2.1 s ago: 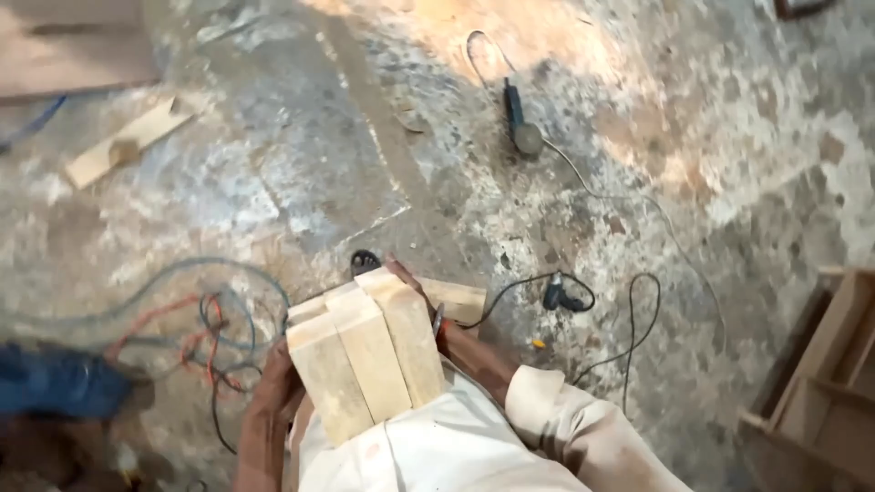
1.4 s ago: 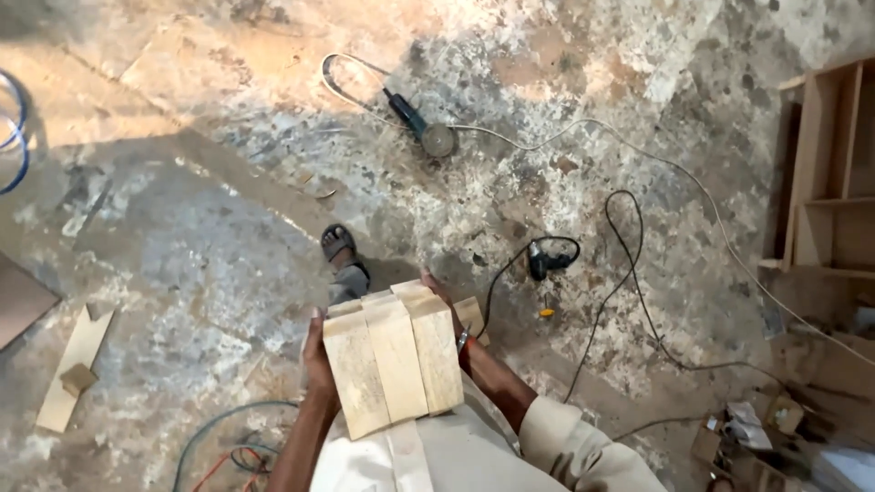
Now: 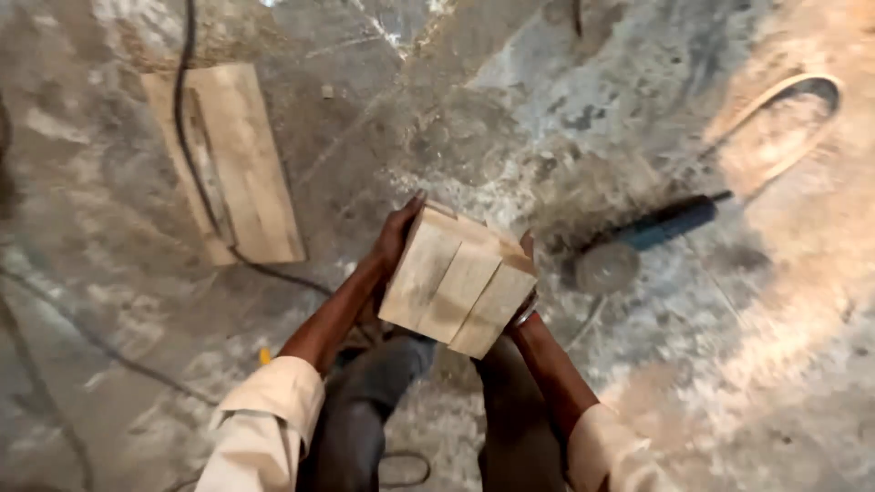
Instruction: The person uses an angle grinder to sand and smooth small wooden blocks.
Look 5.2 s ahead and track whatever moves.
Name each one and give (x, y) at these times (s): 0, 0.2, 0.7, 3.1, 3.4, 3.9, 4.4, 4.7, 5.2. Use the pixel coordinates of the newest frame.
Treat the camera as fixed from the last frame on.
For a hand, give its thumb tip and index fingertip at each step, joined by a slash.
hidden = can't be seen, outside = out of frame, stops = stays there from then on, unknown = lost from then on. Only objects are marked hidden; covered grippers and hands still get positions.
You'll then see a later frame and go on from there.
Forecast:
stack of wooden blocks: (458, 280) (444, 261) (425, 228) (377, 234) stops
teal angle grinder: (645, 239) (645, 239) (645, 239) (622, 282) (697, 317) (723, 386) (681, 368) (563, 328) (532, 305)
small pale wooden block: hidden hidden (469, 251) (494, 280) (543, 285) (564, 268) stops
small pale wooden block: hidden hidden (431, 237) (373, 231) stops
left hand: (413, 192)/(438, 206) (383, 177)/(418, 187) (398, 197)/(381, 149) (458, 291)/(465, 279) (525, 319)/(497, 262) (523, 301)/(513, 258) (529, 304)/(523, 251) stops
right hand: (521, 206)/(453, 205) (507, 216)/(444, 216) (519, 231)/(498, 207) (650, 291)/(603, 290) (730, 343)/(674, 327) (809, 419)/(746, 348) (672, 390)/(769, 352) (570, 363)/(629, 304) (543, 348)/(582, 284)

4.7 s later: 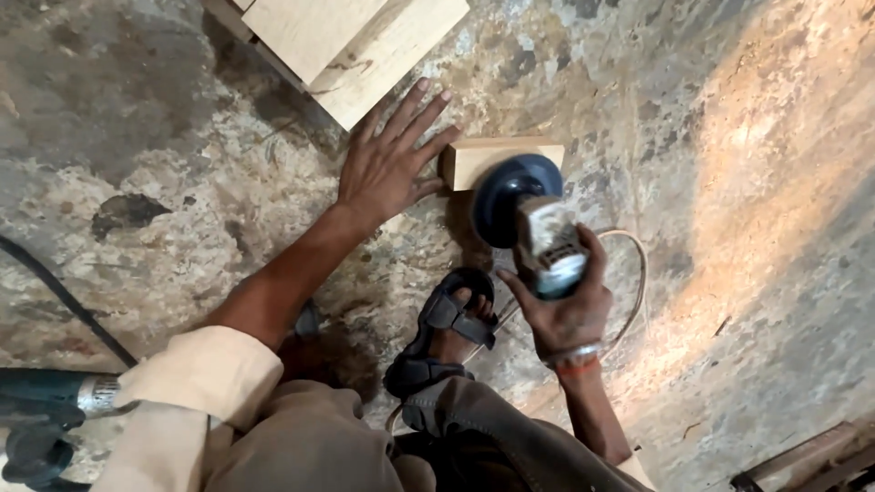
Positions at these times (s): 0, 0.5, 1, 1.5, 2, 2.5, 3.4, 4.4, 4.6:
teal angle grinder: (544, 243) (526, 215) (534, 228) (589, 234) (523, 191) (556, 194) (618, 277) (499, 195) (521, 207)
small pale wooden block: (503, 157) (503, 162) (516, 166) (506, 162) (489, 155) (481, 154) (480, 154) (475, 164) (464, 162)
left hand: (441, 189)/(457, 125) (438, 191)/(457, 120) (436, 181)/(467, 130) (445, 190)/(462, 128) (430, 187)/(450, 119) (432, 187)/(444, 116) (417, 166)/(443, 125) (419, 189)/(432, 132) (419, 190)/(430, 133)
right hand: (510, 272)/(592, 226) (486, 253)/(563, 198) (506, 250)/(590, 213) (555, 255)/(636, 225) (498, 225)/(576, 180) (509, 219)/(589, 183) (576, 282)/(652, 269) (466, 237)/(536, 183) (476, 239)/(550, 193)

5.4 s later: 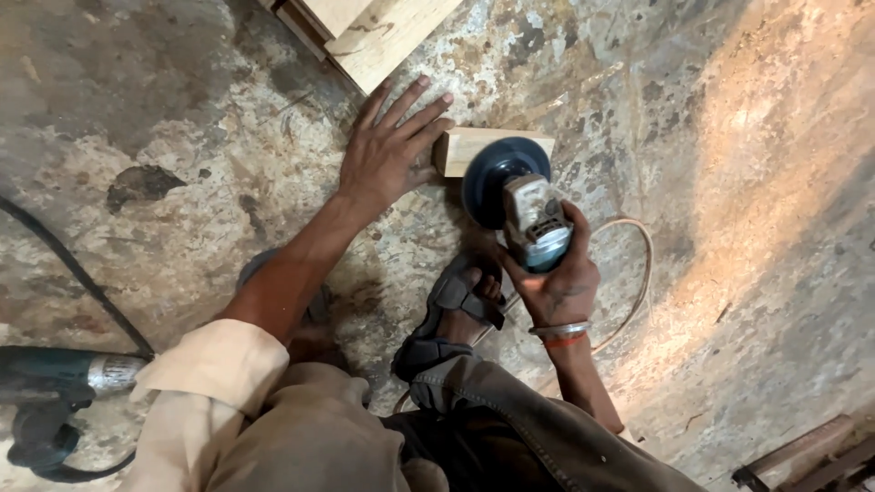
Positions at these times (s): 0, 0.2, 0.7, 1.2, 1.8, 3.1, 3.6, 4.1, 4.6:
teal angle grinder: (530, 219) (557, 222) (569, 206) (595, 269) (546, 234) (501, 193) (530, 217) (570, 222) (598, 251)
small pale wooden block: (495, 149) (493, 155) (494, 155) (473, 148) (486, 147) (499, 149) (493, 150) (489, 148) (455, 165)
left hand: (435, 180)/(447, 123) (433, 181)/(447, 125) (434, 177)/(455, 127) (403, 150)/(437, 114) (430, 177)/(434, 125) (420, 171)/(440, 119) (429, 178)/(449, 127) (427, 177)/(443, 123) (388, 163)/(420, 120)
right hand: (496, 251)/(565, 203) (514, 245)/(586, 207) (528, 238)/(600, 198) (546, 286)/(619, 260) (513, 260)/(588, 222) (475, 230)/(540, 176) (507, 243)/(582, 206) (533, 245)/(605, 213) (556, 264)/(628, 248)

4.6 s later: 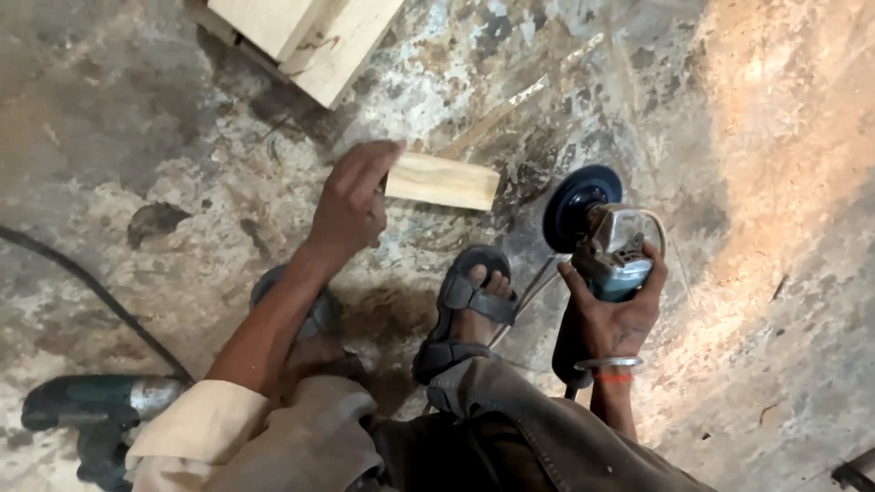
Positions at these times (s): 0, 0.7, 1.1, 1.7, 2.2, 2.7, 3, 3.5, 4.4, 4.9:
teal angle grinder: (608, 250) (523, 225) (474, 199) (479, 201) (523, 210) (528, 207) (554, 233) (477, 213) (474, 215) (579, 240)
small pale wooden block: (442, 182) (469, 156) (484, 157) (484, 157) (466, 161) (460, 170) (470, 165) (480, 161) (484, 160) (473, 168)
left hand: (377, 189)/(398, 144) (413, 188)/(413, 136) (408, 189)/(414, 138) (414, 191)/(414, 138) (414, 192)/(415, 141) (415, 196)/(422, 148) (414, 197)/(418, 147) (406, 193)/(412, 148) (409, 190)/(414, 149) (416, 199)/(416, 149)
right hand: (564, 269)/(643, 243) (496, 258)/(563, 205) (457, 243)/(511, 177) (461, 241)/(518, 179) (486, 245)/(553, 193) (499, 245)/(566, 193) (519, 258)/(590, 216) (456, 253)/(515, 192) (464, 251)/(521, 192) (538, 265)/(613, 227)

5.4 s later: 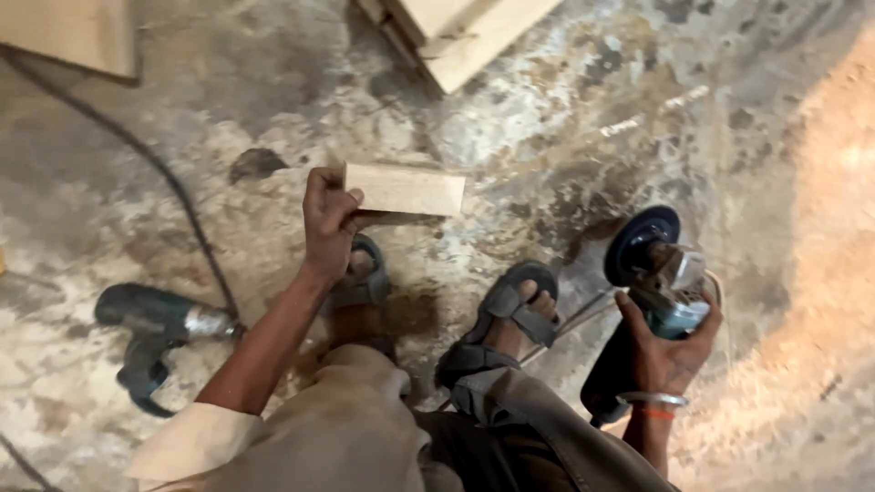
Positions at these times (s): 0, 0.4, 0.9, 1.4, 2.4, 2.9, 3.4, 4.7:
teal angle grinder: (663, 290) (655, 296) (664, 298) (671, 295) (612, 250) (572, 221) (575, 233) (637, 263)
small pale wooden block: (403, 190) (254, 148) (248, 137) stops
small pale wooden block: (437, 14) (437, 14) outside (548, 168) (561, 183) (572, 184) (560, 185) (572, 189)
left hand: (356, 193)/(343, 189) (218, 187)/(185, 164) (451, 69)/(375, 5) (487, 185)/(492, 196) (504, 208)/(520, 156) (497, 206)/(519, 157) (500, 208)/(514, 158) (503, 205)/(523, 161)
right hand: (619, 298)/(697, 285) (618, 302)/(695, 291) (621, 305)/(700, 292) (631, 303)/(702, 294) (573, 276)/(655, 243) (538, 257)/(611, 210) (543, 263)/(616, 221) (595, 281)/(678, 256)

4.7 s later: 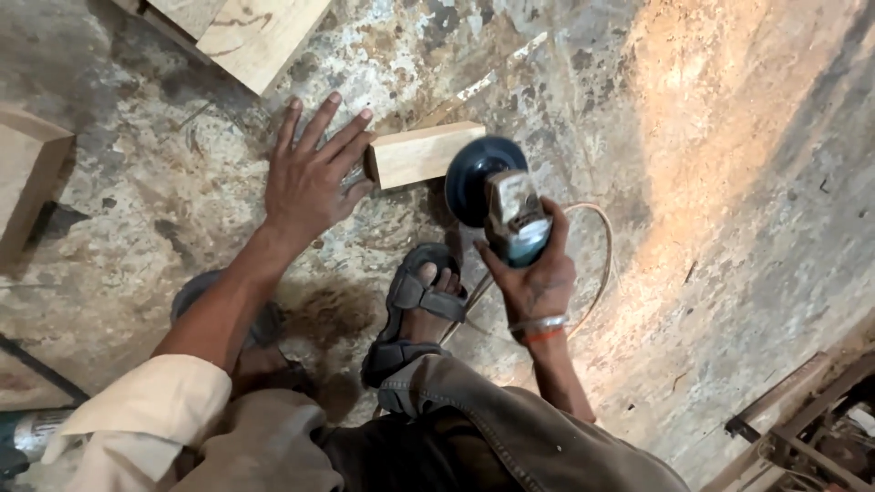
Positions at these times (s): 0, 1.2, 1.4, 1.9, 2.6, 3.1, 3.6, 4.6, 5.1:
teal angle grinder: (510, 215) (468, 220) (444, 213) (460, 191) (532, 236) (537, 235) (449, 218) (440, 198) (435, 217)
small pale wooden block: (428, 154) (415, 153) (416, 151) (405, 157) (411, 157) (424, 173) (428, 165) (407, 167) (437, 168)
left hand: (366, 188)/(370, 136) (358, 189)/(355, 134) (358, 189)/(360, 134) (357, 188)/(355, 132) (348, 184)/(352, 135) (371, 198)/(369, 148) (370, 199)/(372, 141) stops
right hand: (478, 244)/(545, 198) (443, 249)/(510, 202) (426, 251)/(489, 195) (437, 225)/(500, 171) (491, 257)/(560, 218) (500, 255)/(573, 221) (425, 251)/(485, 194) (411, 241)/(471, 178) (416, 255)/(480, 194)

